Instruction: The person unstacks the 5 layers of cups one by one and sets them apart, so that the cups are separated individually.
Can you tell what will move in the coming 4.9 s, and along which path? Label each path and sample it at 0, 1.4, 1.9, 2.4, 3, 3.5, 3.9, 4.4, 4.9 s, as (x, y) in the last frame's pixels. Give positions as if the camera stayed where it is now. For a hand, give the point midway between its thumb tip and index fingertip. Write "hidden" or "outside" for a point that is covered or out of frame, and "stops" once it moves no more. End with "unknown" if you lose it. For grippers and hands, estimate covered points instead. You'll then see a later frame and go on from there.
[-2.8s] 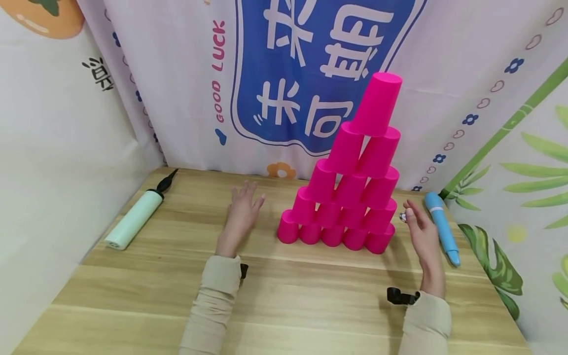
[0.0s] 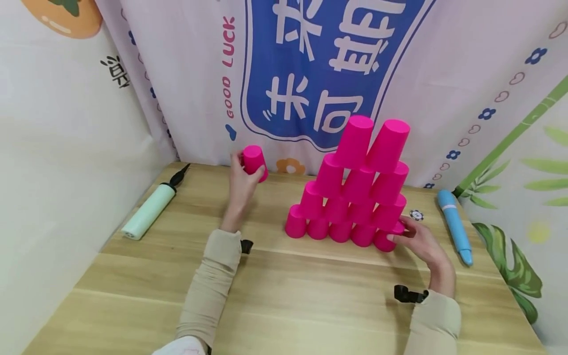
pink plastic cup: (255, 162) (260, 188) stops
pink plastic cup: (354, 142) (354, 142) (354, 142) (354, 142) (356, 136) (340, 133) (290, 152) (244, 159) (226, 163)
left hand: (248, 158) (252, 185) (252, 156) (327, 132) (353, 131) (335, 130) (285, 144) (236, 152) (217, 157)

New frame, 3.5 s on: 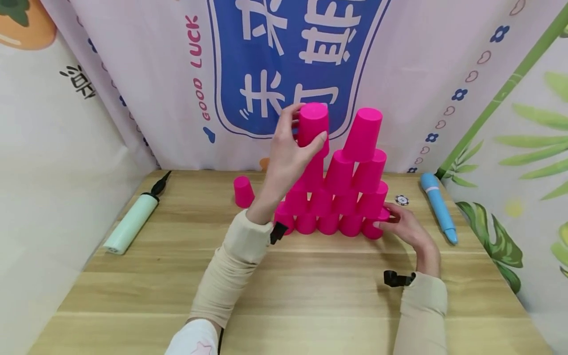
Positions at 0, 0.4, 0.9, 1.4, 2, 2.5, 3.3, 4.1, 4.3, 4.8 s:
pink plastic cup: (313, 126) (265, 150) (220, 161) (204, 166) (215, 185) (219, 189) (221, 191) stops
left hand: (306, 124) (257, 142) (210, 154) (193, 161) (206, 180) (209, 184) (207, 181) (226, 158) (234, 153) (285, 137)

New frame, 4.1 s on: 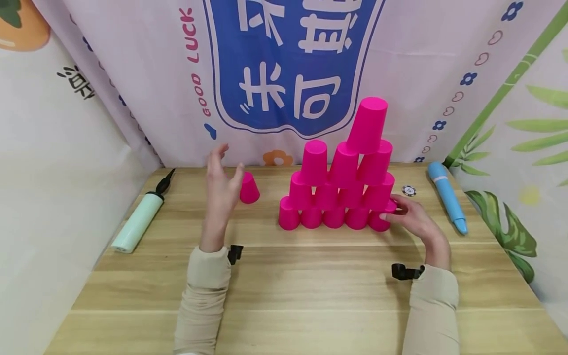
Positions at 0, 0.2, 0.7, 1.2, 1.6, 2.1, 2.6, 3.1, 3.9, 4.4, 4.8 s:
pink plastic cup: (367, 125) (367, 125) (367, 125) (367, 125) (367, 122) (363, 116) (320, 117) (235, 144) (201, 162) (206, 169) (207, 172)
left hand: (227, 154) (234, 150) (286, 131) (343, 119) (359, 117) (360, 113) (315, 113) (228, 138) (193, 157) (199, 166) (201, 170)

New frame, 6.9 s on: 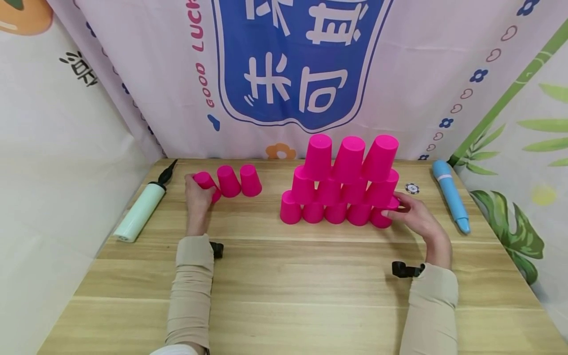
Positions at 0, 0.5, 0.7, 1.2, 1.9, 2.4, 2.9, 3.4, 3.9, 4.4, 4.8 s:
left hand: (196, 181) (187, 163) (188, 160) (190, 157) (211, 148) (220, 149) (223, 149) (226, 150) (239, 154) (240, 154) (270, 153)

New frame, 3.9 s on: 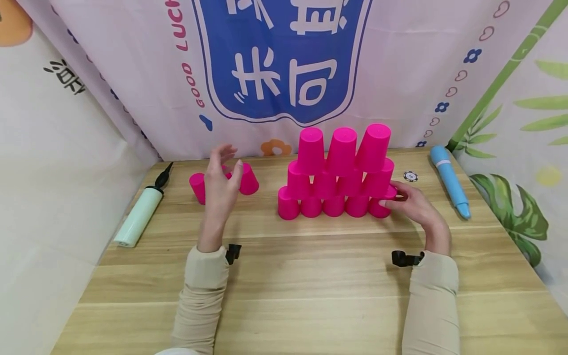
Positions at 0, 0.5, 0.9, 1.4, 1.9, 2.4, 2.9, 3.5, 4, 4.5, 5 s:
pink plastic cup: (311, 151) (311, 151) (311, 151) (311, 151) (310, 150) (233, 156) (231, 190) (227, 194) (226, 195) (217, 198) (217, 198)
left hand: (229, 153) (230, 153) (259, 150) (295, 148) (299, 149) (225, 154) (220, 187) (219, 191) (218, 192) (218, 182) (319, 142)

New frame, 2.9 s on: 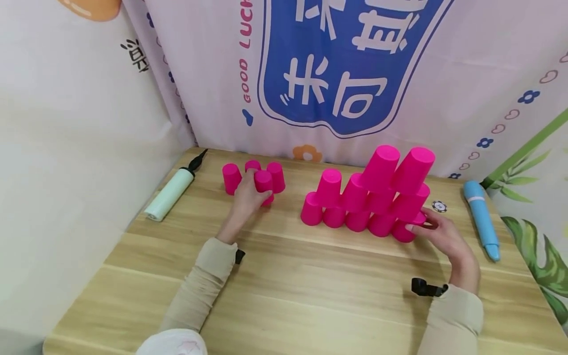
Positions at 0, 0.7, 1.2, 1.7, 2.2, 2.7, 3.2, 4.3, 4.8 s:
pink plastic cup: (380, 169) (380, 169) (380, 169) (380, 169) (380, 169) (384, 162) (288, 164) (234, 190) (238, 192)
left hand: (256, 181) (252, 185) (251, 185) (256, 176) (365, 154) (380, 156) (285, 157) (226, 184) (230, 186)

